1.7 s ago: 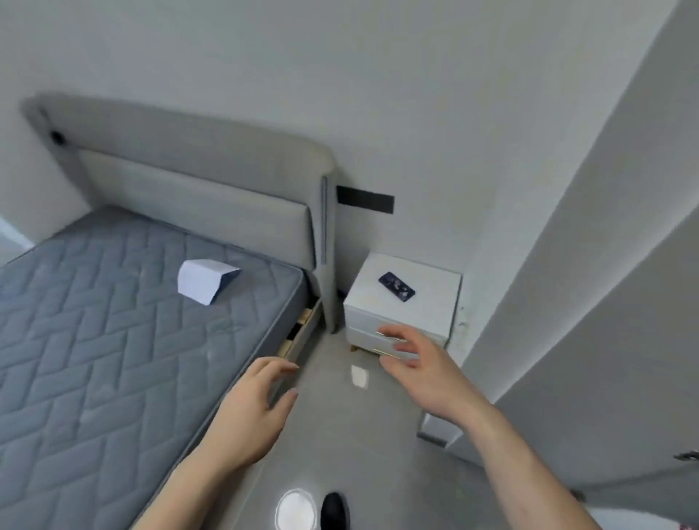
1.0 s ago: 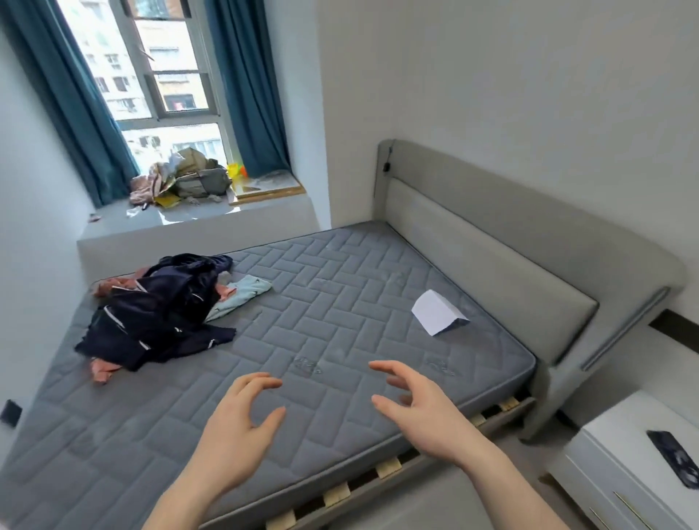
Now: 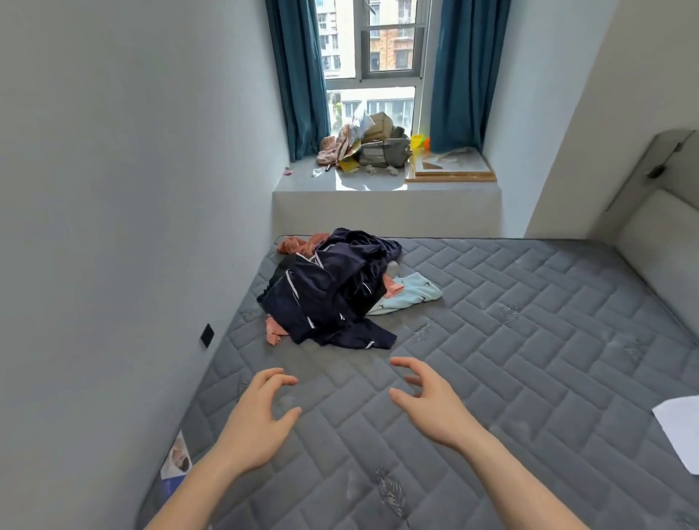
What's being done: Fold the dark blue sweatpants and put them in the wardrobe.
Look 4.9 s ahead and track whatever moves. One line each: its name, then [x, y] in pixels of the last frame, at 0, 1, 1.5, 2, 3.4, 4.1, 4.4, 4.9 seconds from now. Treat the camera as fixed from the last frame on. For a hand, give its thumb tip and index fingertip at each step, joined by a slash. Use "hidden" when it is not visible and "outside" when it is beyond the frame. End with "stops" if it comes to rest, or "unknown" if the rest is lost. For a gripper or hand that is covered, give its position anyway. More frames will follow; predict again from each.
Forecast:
dark blue sweatpants with white stripes: [325, 279] [325, 279] [325, 279] [322, 290] [271, 402] [275, 433] [289, 417] [315, 236]
left hand: [300, 411]/[301, 386] [265, 395]/[258, 370] [267, 406]/[261, 371] [267, 406]/[261, 370] [205, 421]/[211, 409] [181, 392]/[190, 384] [193, 362]/[190, 365] [160, 140]/[169, 147]
right hand: [394, 390]/[390, 361] [317, 352]/[326, 338] [311, 325]/[322, 310] [309, 343]/[310, 344] [236, 452]/[250, 429] [265, 420]/[253, 433] [286, 377]/[288, 386] [297, 165]/[295, 174]

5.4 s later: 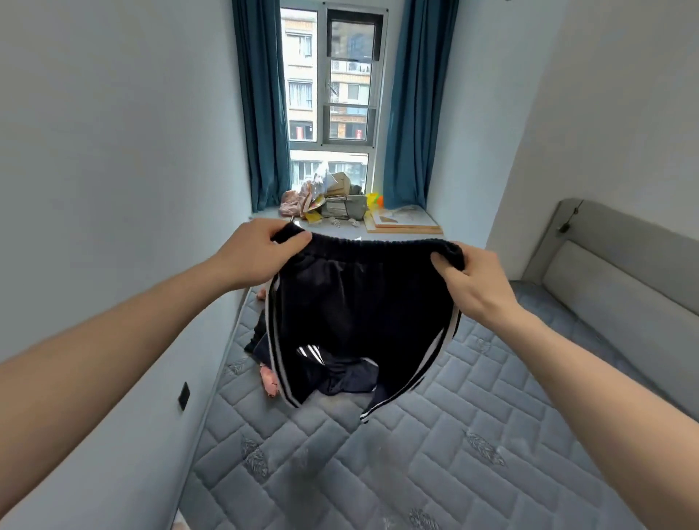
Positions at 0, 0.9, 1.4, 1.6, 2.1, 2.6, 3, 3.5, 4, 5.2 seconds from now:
dark blue sweatpants with white stripes: [366, 306] [366, 253] [386, 269] [391, 375] [409, 472] [397, 472] [396, 462] [404, 453] [397, 497] [402, 486]
left hand: [310, 234]/[302, 254] [327, 141]/[324, 152] [338, 227]/[331, 239] [342, 369]/[325, 380] outside outside outside outside/[336, 514] outside [390, 487]/[372, 492]
right hand: [435, 253]/[449, 275] [445, 159]/[435, 153] [461, 253]/[450, 242] [447, 383]/[436, 372] outside outside outside outside outside outside

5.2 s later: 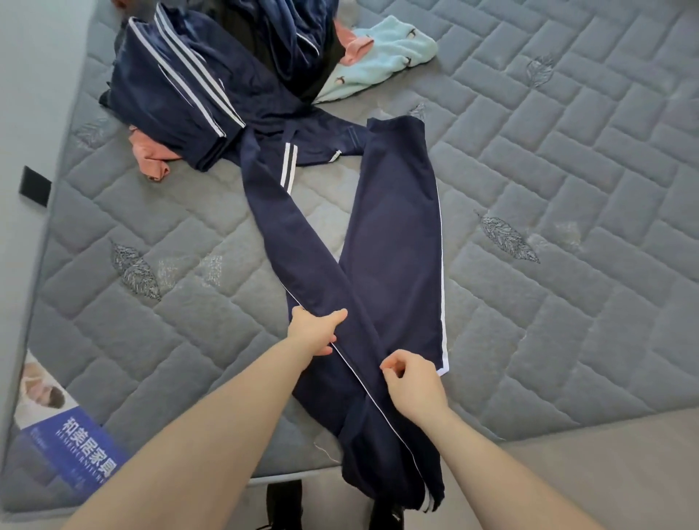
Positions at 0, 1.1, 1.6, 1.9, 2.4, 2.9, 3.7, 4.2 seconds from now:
dark blue sweatpants with white stripes: [360, 317] [379, 301] [374, 289] [380, 275] [381, 270] [380, 256] [383, 277] [389, 289]
left hand: [346, 309]/[319, 313] [312, 291]/[278, 241] stops
right hand: [390, 369]/[383, 368] [381, 247]/[389, 212] [366, 181]/[361, 186] [424, 133]/[419, 135] [371, 195]/[387, 157] [393, 129]/[384, 130] [392, 214]/[412, 194] [452, 203]/[467, 209]

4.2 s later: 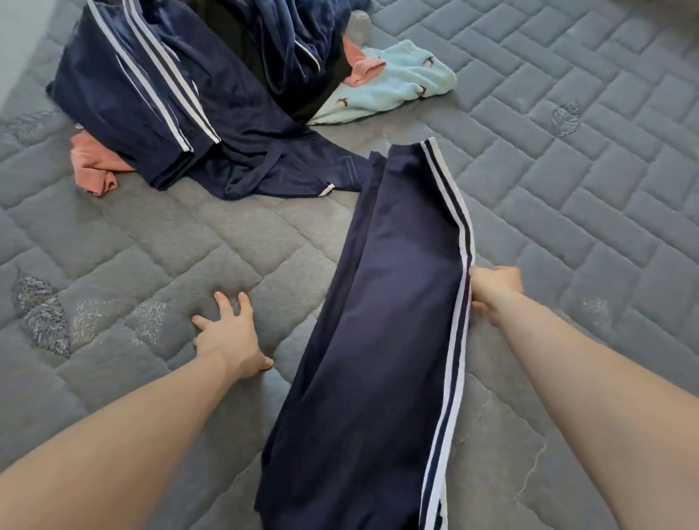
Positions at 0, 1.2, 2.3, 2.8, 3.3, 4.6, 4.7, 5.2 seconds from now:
dark blue sweatpants with white stripes: [377, 361] [378, 439] [399, 353] [392, 332] [401, 501] [400, 350] [402, 363] [422, 381]
left hand: [277, 359]/[240, 290] outside [346, 304]/[333, 294] [322, 433]/[298, 425] outside [419, 435]/[391, 424] [437, 452]/[402, 458] [419, 342]/[356, 286]
right hand: [465, 265]/[480, 272] outside [502, 342]/[491, 355] [427, 438]/[435, 438] outside [461, 395]/[476, 375] [470, 391]/[491, 366] [457, 391]/[465, 389]

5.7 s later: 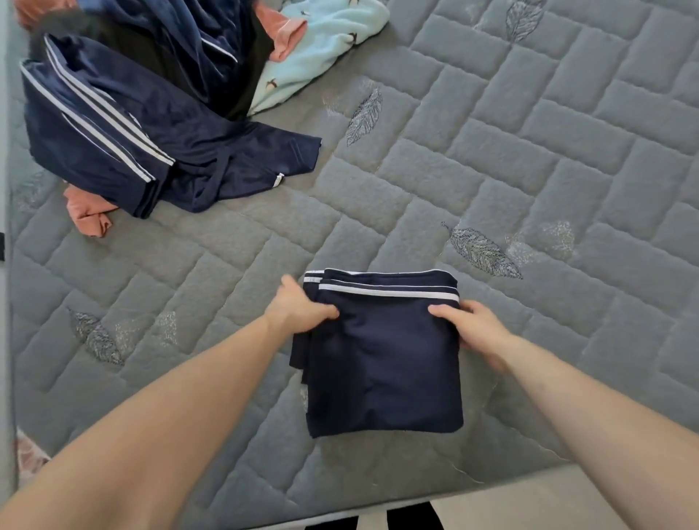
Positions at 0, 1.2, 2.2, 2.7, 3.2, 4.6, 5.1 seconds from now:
dark blue sweatpants with white stripes: [382, 355] [379, 402] [368, 410] [378, 420] outside hidden hidden
left hand: [341, 318]/[297, 294] [316, 432]/[332, 408] [383, 442]/[361, 415] [355, 430]/[338, 399] outside unknown
right hand: [426, 310]/[439, 312] [462, 415]/[419, 376] [418, 461]/[423, 448] [420, 424]/[427, 418] outside unknown

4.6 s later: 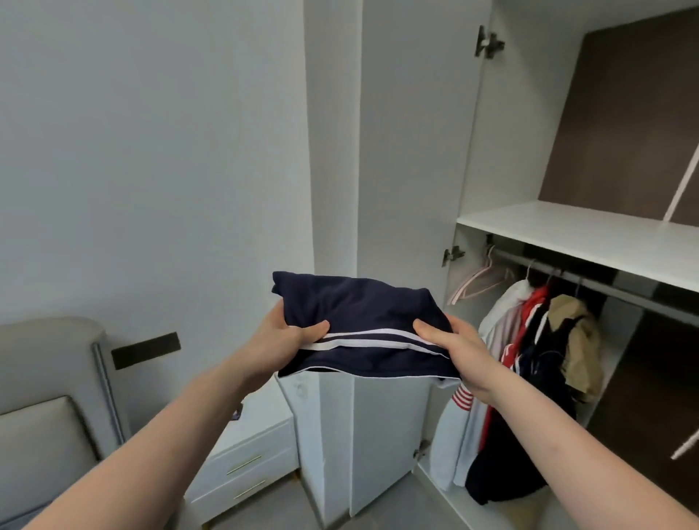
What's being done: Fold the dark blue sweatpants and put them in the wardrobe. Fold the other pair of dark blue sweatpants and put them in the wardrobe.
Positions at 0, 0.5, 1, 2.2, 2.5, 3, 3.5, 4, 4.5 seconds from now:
dark blue sweatpants with white stripes: [364, 326] [464, 234] [538, 201] [566, 192] [565, 194] [565, 194] [565, 194] hidden hidden
left hand: [327, 328]/[322, 305] [435, 224]/[425, 218] [511, 184]/[490, 176] [571, 209]/[571, 188] [568, 207]/[567, 187] [538, 217]/[534, 208] [415, 248]/[407, 237] outside unknown
right hand: [410, 325]/[407, 317] [509, 231]/[506, 234] [571, 188]/[574, 200] [594, 197]/[607, 188] [598, 206]/[607, 195] [573, 212]/[576, 196] [449, 229]/[442, 216] [162, 450]/[130, 430] unknown

